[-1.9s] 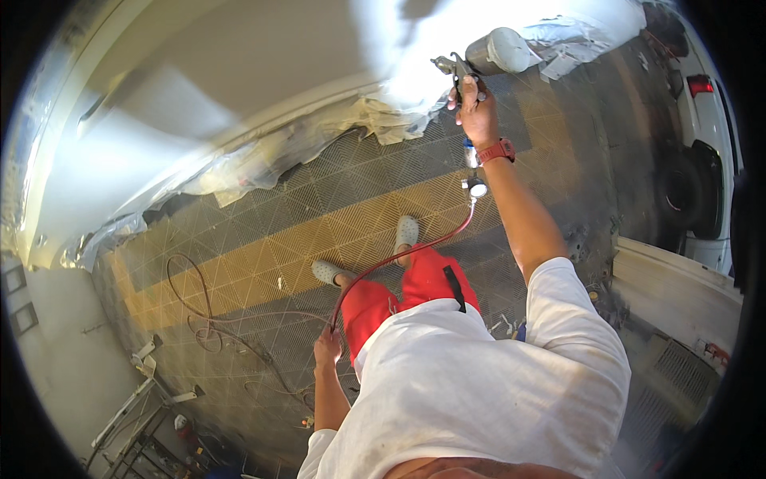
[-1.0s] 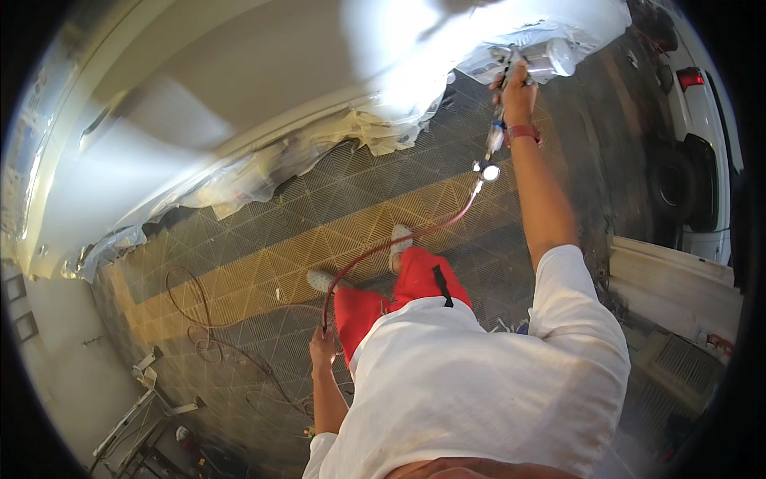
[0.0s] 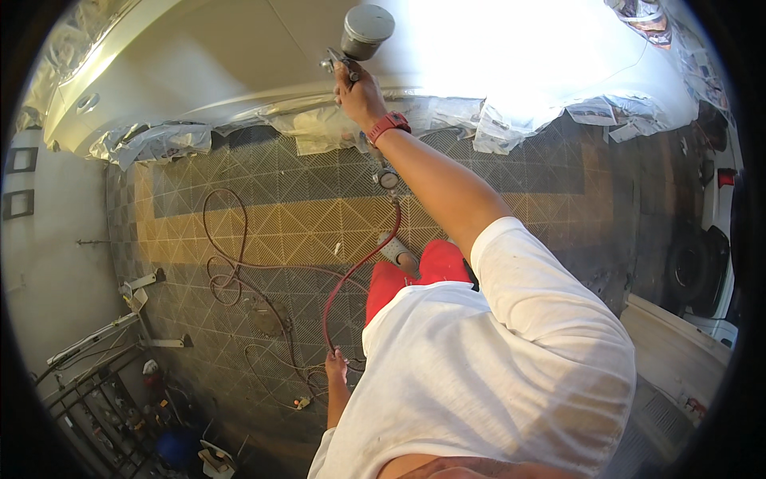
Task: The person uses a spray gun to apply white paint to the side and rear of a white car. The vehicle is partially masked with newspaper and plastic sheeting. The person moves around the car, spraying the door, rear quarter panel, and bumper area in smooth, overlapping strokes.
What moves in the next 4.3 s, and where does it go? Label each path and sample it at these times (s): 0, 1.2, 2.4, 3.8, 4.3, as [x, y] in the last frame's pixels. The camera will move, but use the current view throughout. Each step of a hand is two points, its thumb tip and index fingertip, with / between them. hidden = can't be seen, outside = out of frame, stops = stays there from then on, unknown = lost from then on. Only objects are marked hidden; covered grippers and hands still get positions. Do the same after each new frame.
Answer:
metal spray gun with paint cup: [349, 62] [645, 129] [521, 58] [625, 100] [667, 126]
red air hose: [335, 292] [492, 225] [373, 255] [451, 225] [505, 206]
left hand: [340, 349]/[342, 347] [460, 261]/[451, 256] [355, 310]/[355, 311] [415, 267]/[406, 269] [473, 242]/[465, 236]
right hand: [332, 70]/[331, 76] [647, 129]/[633, 132] [517, 62]/[498, 72] [624, 103]/[609, 108] [673, 126]/[658, 127]

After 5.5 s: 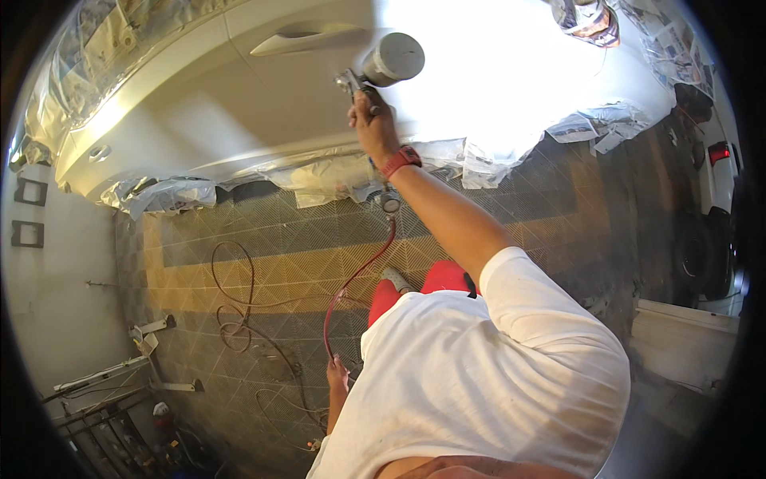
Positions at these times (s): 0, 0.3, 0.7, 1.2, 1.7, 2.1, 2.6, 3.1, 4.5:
metal spray gun with paint cup: [369, 79] [303, 69] [482, 62] [614, 105] [658, 113] [644, 97] [531, 62] [327, 38] [648, 102]
red air hose: [333, 302] [327, 302] [361, 287] [440, 251] [496, 234] [471, 223] [386, 277] [341, 289] [463, 227]
left hand: [337, 355]/[340, 356] [336, 361]/[339, 361] [348, 336]/[347, 340] [408, 296]/[401, 294] [465, 274]/[458, 267] [441, 278]/[432, 276] [371, 332]/[371, 331] [340, 345]/[346, 345] [430, 271]/[422, 267]
right hand: [355, 94]/[350, 102] [303, 74]/[295, 91] [479, 69]/[464, 71] [614, 106]/[598, 112] [660, 108]/[647, 113] [648, 95]/[632, 95] [531, 67]/[512, 71] [308, 47]/[308, 58] [650, 98]/[634, 103]

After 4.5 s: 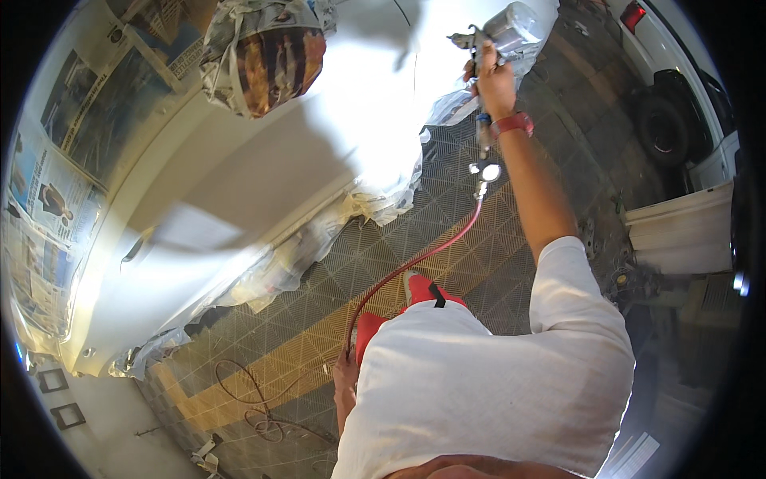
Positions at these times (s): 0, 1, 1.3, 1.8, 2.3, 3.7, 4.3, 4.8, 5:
metal spray gun with paint cup: [486, 46] [446, 12] [479, 7] outside [251, 151] [92, 305] [114, 220] [215, 71] [242, 31]
red air hose: [369, 293] [391, 282] [393, 281] [363, 305] [287, 339] [271, 362] [275, 353] [281, 337] [280, 336]
left hand: [352, 352]/[348, 347] [365, 336]/[361, 329] [370, 332]/[365, 326] [345, 344]/[340, 334] [269, 367]/[272, 361] [259, 390]/[263, 386] [261, 379]/[263, 372] [259, 367]/[261, 359] [260, 366]/[261, 358]
right hand: [484, 40]/[469, 61] outside outside outside/[451, 6] [227, 160]/[266, 142] [68, 298]/[87, 292] [83, 202]/[112, 204] [186, 62]/[227, 74] [211, 41]/[252, 43]

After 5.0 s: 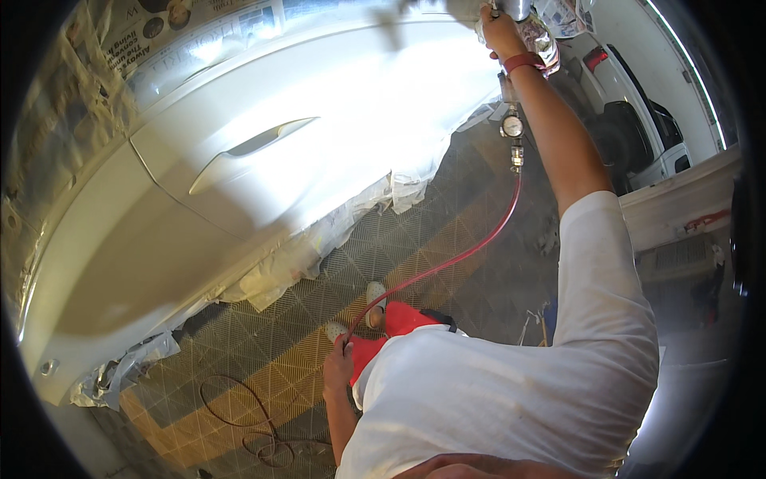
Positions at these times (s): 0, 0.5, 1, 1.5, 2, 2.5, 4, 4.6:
metal spray gun with paint cup: [500, 17] [481, 5] [284, 47] [455, 55] [565, 182] [569, 93] [559, 32] [567, 37]
red air hose: [376, 301] [373, 305] [349, 328] [358, 317] [375, 308] [406, 254] [506, 169] [503, 173]
left hand: [350, 344]/[344, 336] [349, 347]/[344, 338] [332, 369]/[327, 362] [342, 374]/[337, 372] [382, 335]/[371, 336] [404, 284]/[392, 291] [514, 199]/[504, 202] [504, 196]/[494, 201]
right hand: [478, 4]/[481, 22] outside/[464, 20] outside/[253, 51] [448, 53]/[417, 70] [567, 185]/[549, 180] [581, 93]/[555, 93] outside/[552, 0] [567, 15]/[558, 19]

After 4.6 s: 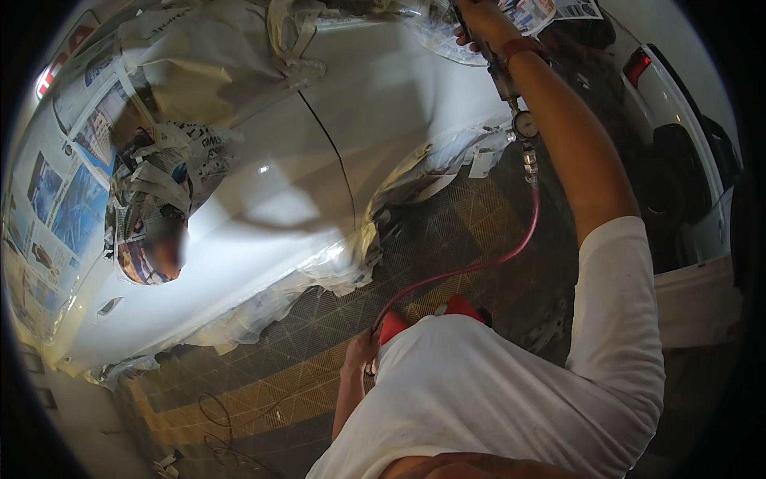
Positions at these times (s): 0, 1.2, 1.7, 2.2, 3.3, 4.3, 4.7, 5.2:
metal spray gun with paint cup: [481, 38] [507, 45] [402, 65] [500, 67] [578, 79] [487, 94] [414, 119] [538, 90]
red air hose: [400, 295] [402, 300] [397, 308] [424, 297] [518, 250] [445, 325] [429, 338] [465, 308]
left hand: [377, 332]/[373, 331] [373, 339]/[369, 337] [370, 345]/[368, 344] [394, 336]/[390, 334] [511, 285]/[502, 284] [443, 369]/[440, 368] [437, 381]/[439, 384] [454, 349]/[447, 352]
right hand: outside/[448, 6] [493, 24]/[493, 46] [394, 45]/[400, 80] [498, 48]/[490, 66] [578, 67]/[570, 76] [488, 65]/[478, 93] [417, 94]/[408, 126] [541, 85]/[531, 102]

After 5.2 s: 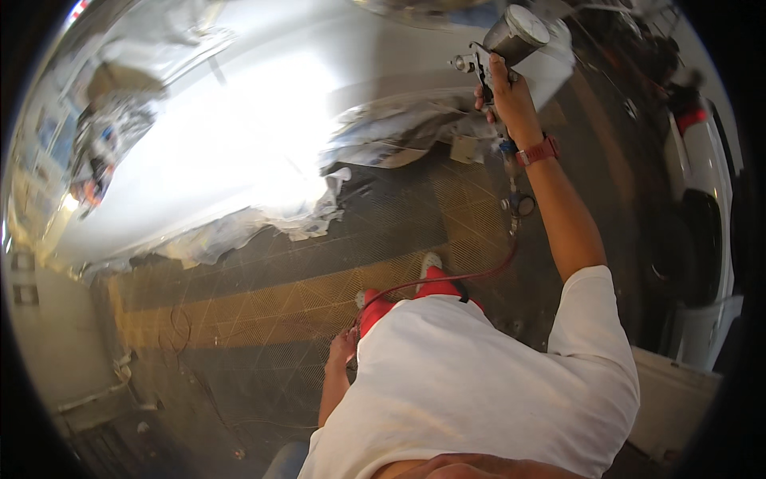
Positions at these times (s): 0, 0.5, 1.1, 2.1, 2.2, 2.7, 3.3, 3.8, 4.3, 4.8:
metal spray gun with paint cup: [491, 62] [588, 83] [583, 106] [320, 127] [351, 119] [547, 114] [582, 124] [483, 127] [326, 160] [452, 136]
red air hose: [383, 292] [429, 269] [414, 271] [346, 322] [351, 320] [397, 285] [416, 271] [360, 301] [323, 333] [363, 305]
left hand: [353, 329]/[351, 329] [396, 303]/[391, 300] [381, 313]/[375, 315] [335, 367]/[338, 372] [337, 365]/[340, 371] [368, 323]/[363, 326] [383, 318]/[377, 319] [342, 348]/[346, 358] [316, 380]/[319, 383] [338, 350]/[338, 356]
right hand: [491, 55]/[481, 78] [594, 80]/[578, 93] [581, 99]/[570, 110] [326, 134]/[323, 146] [342, 131]/[337, 142] [546, 118]/[532, 129] [581, 116]/[571, 122] [477, 132]/[466, 143] [315, 179]/[316, 164] [446, 146]/[439, 155]

